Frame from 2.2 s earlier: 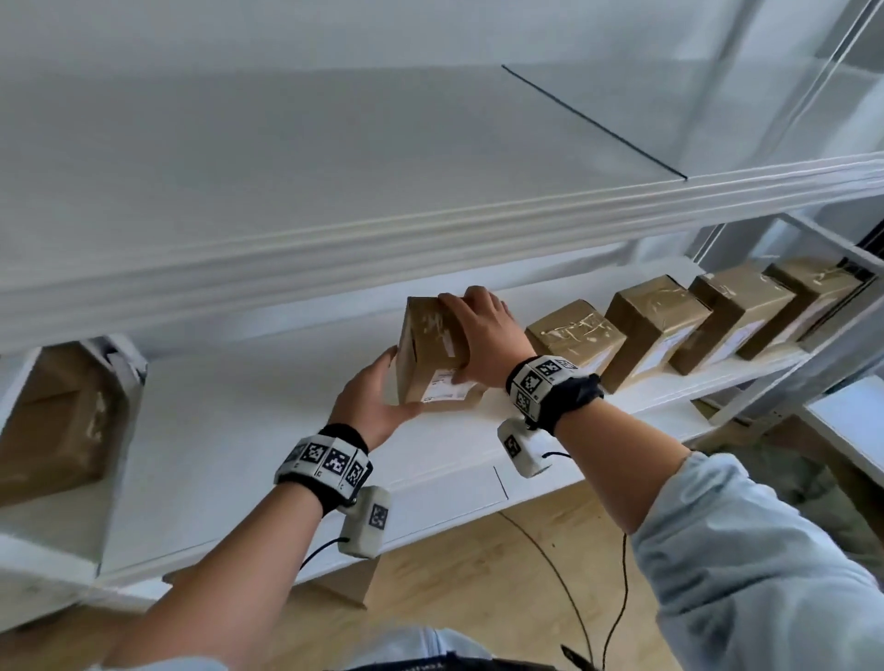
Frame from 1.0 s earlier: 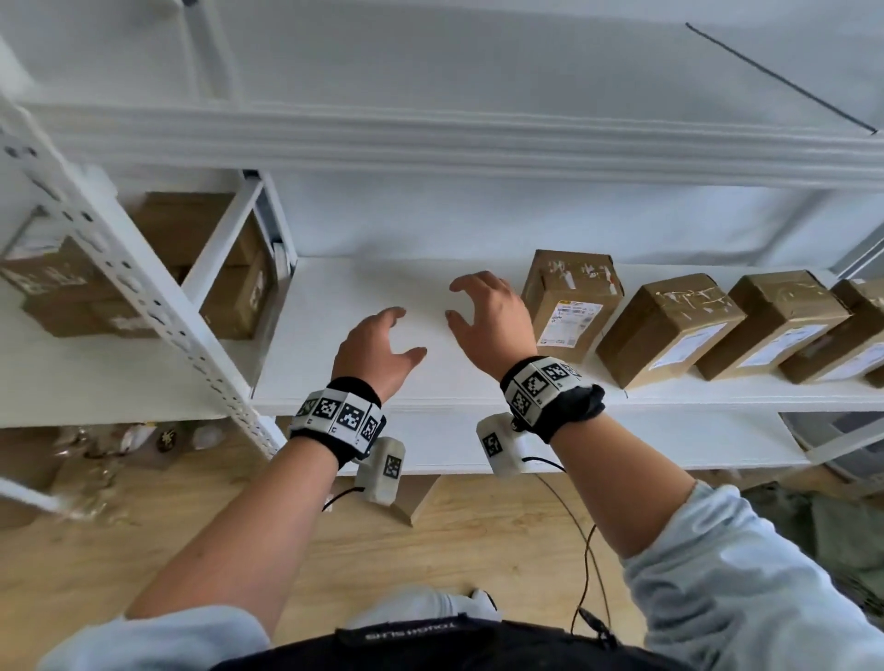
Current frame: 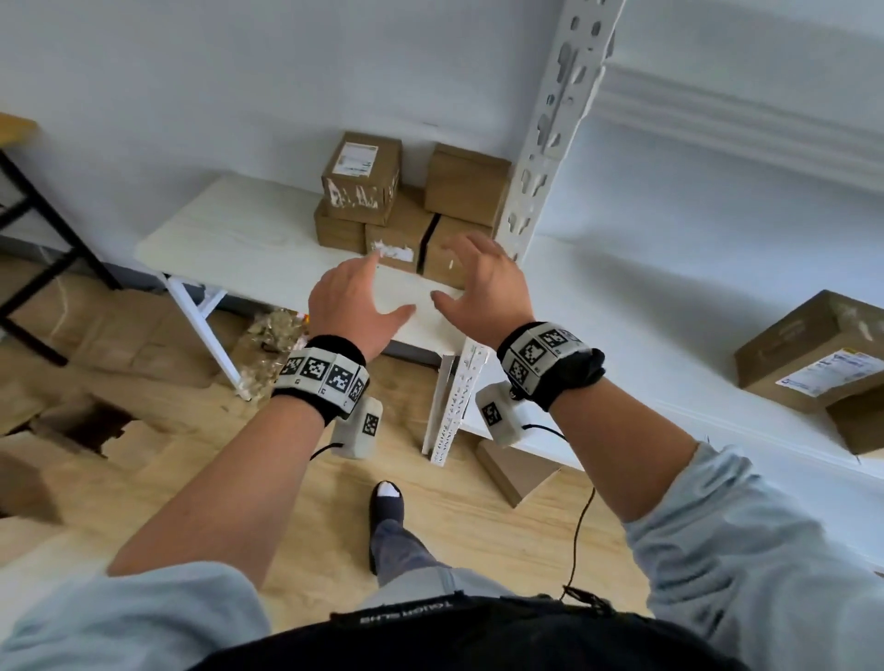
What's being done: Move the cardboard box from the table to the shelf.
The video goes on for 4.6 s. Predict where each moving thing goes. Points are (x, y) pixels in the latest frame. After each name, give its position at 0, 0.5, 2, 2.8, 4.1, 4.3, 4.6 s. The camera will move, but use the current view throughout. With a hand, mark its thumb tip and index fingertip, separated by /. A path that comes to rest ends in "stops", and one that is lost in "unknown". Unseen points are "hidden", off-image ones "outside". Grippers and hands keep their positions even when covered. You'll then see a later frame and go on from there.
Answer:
cardboard box with white label and tape streaks: (362, 176) (362, 176) (364, 155) (350, 185) (607, 393) (661, 388) (715, 384)
left hand: (413, 301)/(372, 250) (366, 201)/(329, 165) (345, 165)/(346, 172) (319, 167)/(318, 144) (607, 341)/(649, 305) (688, 326)/(728, 309) (757, 327)/(798, 314)
right hand: (435, 293)/(442, 249) (377, 186)/(385, 150) (350, 163)/(393, 162) (337, 198)/(398, 196) (677, 456)/(663, 478) (729, 454)/(705, 471) (780, 436)/(755, 455)

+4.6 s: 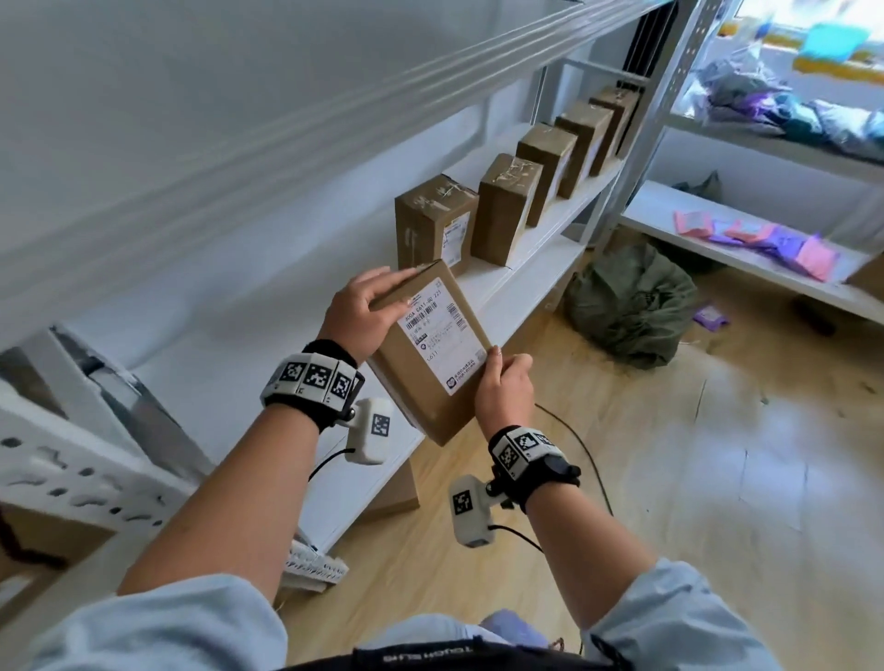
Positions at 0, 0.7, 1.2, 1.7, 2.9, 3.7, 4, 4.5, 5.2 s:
cardboard box with white label and tape streaks: (431, 350) (391, 277) stops
left hand: (409, 302)/(417, 267) (404, 261)/(402, 228) (414, 264)/(392, 228) (330, 397)/(296, 360) outside outside outside outside outside
right hand: (496, 346)/(498, 367) (429, 249)/(421, 282) (431, 268)/(432, 278) (377, 372)/(385, 334) outside outside outside outside outside/(202, 623)

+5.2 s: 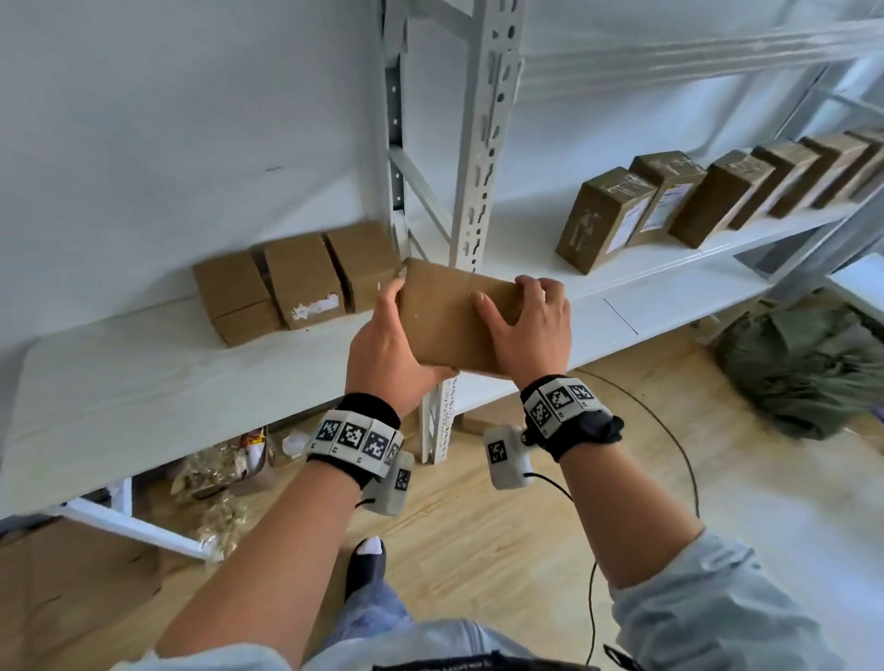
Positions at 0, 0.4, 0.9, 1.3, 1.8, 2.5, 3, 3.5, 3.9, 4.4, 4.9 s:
small cardboard box: (459, 318) (526, 308) (607, 267) (592, 230) (543, 246) (532, 231) (523, 233) (531, 229) (547, 223) stops
left hand: (456, 371)/(403, 284) (539, 312)/(494, 278) (592, 226)/(599, 217) (596, 193)/(600, 168) (561, 190)/(552, 192) (533, 228)/(512, 233) (526, 252)/(505, 226) (544, 268)/(527, 261) (550, 258)/(523, 237) (540, 309)/(522, 284) (417, 374)/(399, 349)
right hand: (480, 294)/(517, 284) (561, 284)/(571, 293) (678, 226)/(631, 262) (653, 199)/(621, 230) (560, 211)/(555, 209) (555, 237)/(565, 231) (563, 249)/(558, 234) (557, 251)/(565, 239) (555, 264)/(562, 255) (556, 298)/(548, 273) (461, 370)/(452, 341)

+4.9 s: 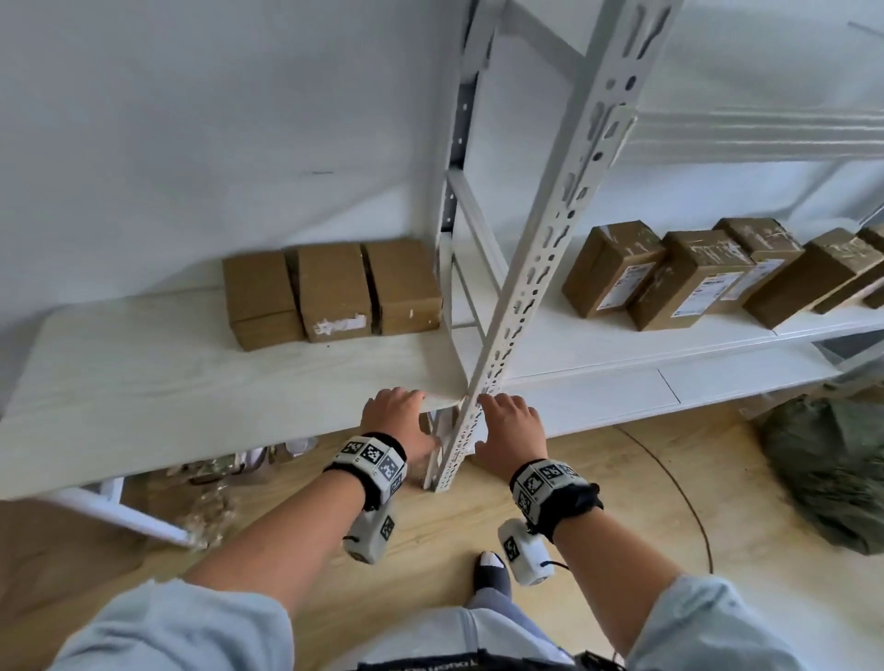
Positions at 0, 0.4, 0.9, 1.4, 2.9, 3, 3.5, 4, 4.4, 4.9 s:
cardboard box with torn white patches: (262, 297) (262, 297) (261, 288) (257, 290) (573, 422) (602, 399) (659, 318) (606, 297) (610, 308) (617, 308)
left hand: (437, 435)/(421, 399) (320, 367)/(275, 329) (264, 325)/(216, 278) (264, 317)/(214, 279) (567, 440)/(556, 375) (593, 419)/(600, 350) (643, 343)/(606, 268) (617, 298)/(602, 250) (619, 321)/(627, 278) (609, 368)/(567, 313)
right hand: (486, 438)/(481, 402) (360, 364)/(357, 322) (286, 309)/(279, 273) (270, 311)/(278, 276) (627, 384)/(650, 387) (633, 358)/(655, 363) (735, 285)/(703, 318) (650, 314)/(631, 323) (652, 315)/(633, 325) (642, 370)/(647, 366)

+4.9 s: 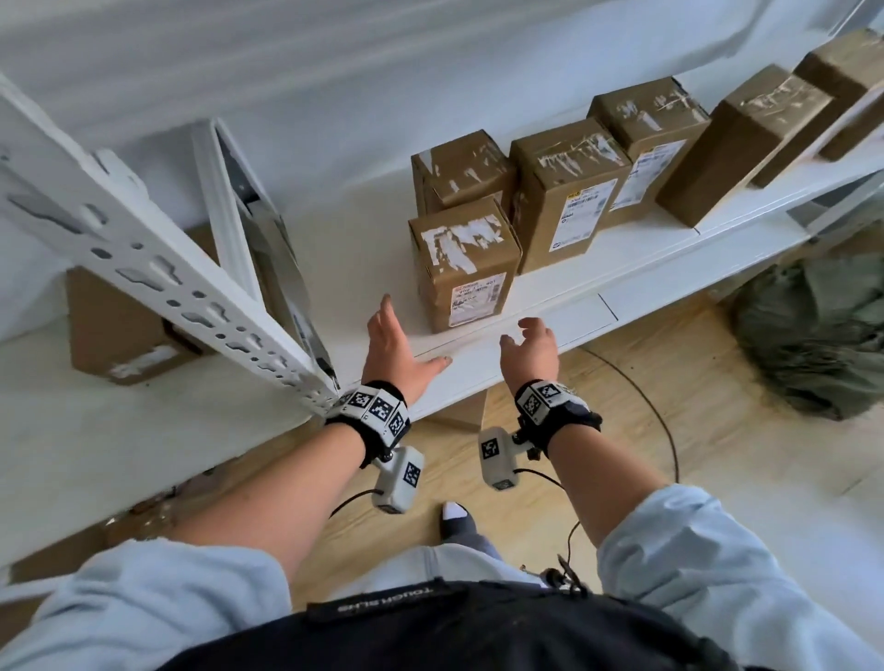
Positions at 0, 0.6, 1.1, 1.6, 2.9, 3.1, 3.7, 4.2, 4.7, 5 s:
cardboard box with torn sticker strip: (122, 329) (122, 329) (122, 329) (116, 309) (27, 447) (70, 496) (330, 468) (369, 287) (411, 266) (427, 252)
left hand: (447, 357)/(385, 296) (259, 513)/(238, 457) (90, 468)/(21, 416) (121, 369)/(62, 332) outside outside (260, 505)/(252, 447) (375, 320)/(292, 273) (405, 264)/(365, 230) (427, 248)/(386, 214)
right hand: (508, 338)/(519, 327) (310, 477)/(320, 445) (126, 429)/(134, 391) (142, 350)/(144, 302) outside/(63, 423) (18, 460)/(106, 465) (350, 412)/(369, 445) (397, 238)/(409, 260) (438, 216)/(453, 218) (460, 200)/(471, 202)

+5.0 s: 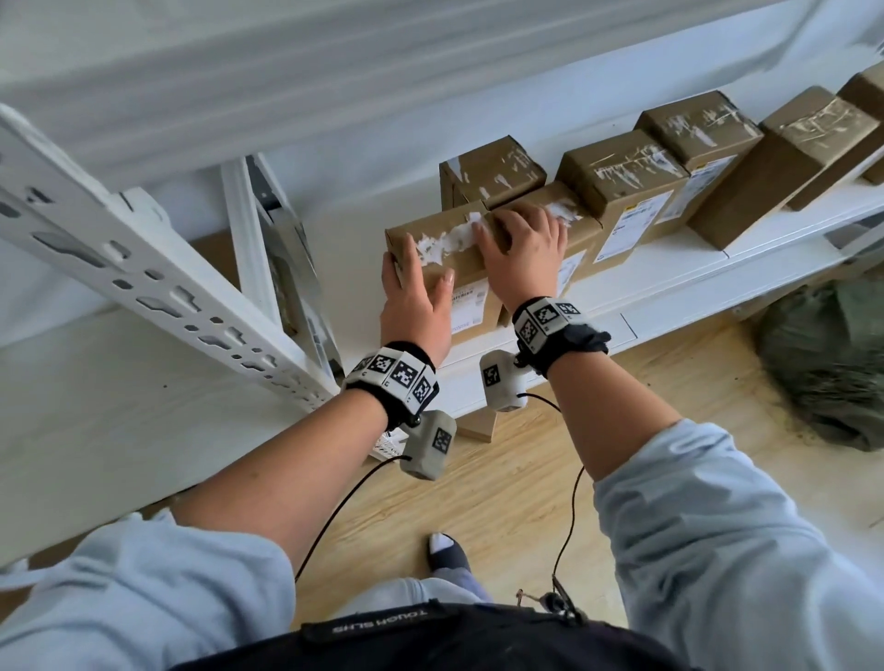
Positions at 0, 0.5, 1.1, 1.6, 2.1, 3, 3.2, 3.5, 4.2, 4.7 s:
plain cardboard box with label: (221, 266) (221, 266) (221, 266) (221, 266) (217, 285) (79, 433) (97, 518) (176, 559) (425, 455) (481, 366)
left hand: (446, 270)/(406, 233) (431, 363)/(369, 319) (217, 516)/(193, 453) (166, 418)/(110, 358) (223, 350)/(178, 294) outside (3, 537)/outside (106, 605)/(49, 497) (451, 512)/(418, 393) (527, 425)/(495, 304)
right hand: (482, 221)/(492, 221) (467, 312)/(488, 285) (262, 495)/(271, 449) (178, 385)/(193, 326) (233, 340)/(272, 290) (57, 412)/(106, 374) (55, 493)/(106, 449) (141, 566)/(188, 511) (439, 437)/(489, 382) (549, 325)/(535, 336)

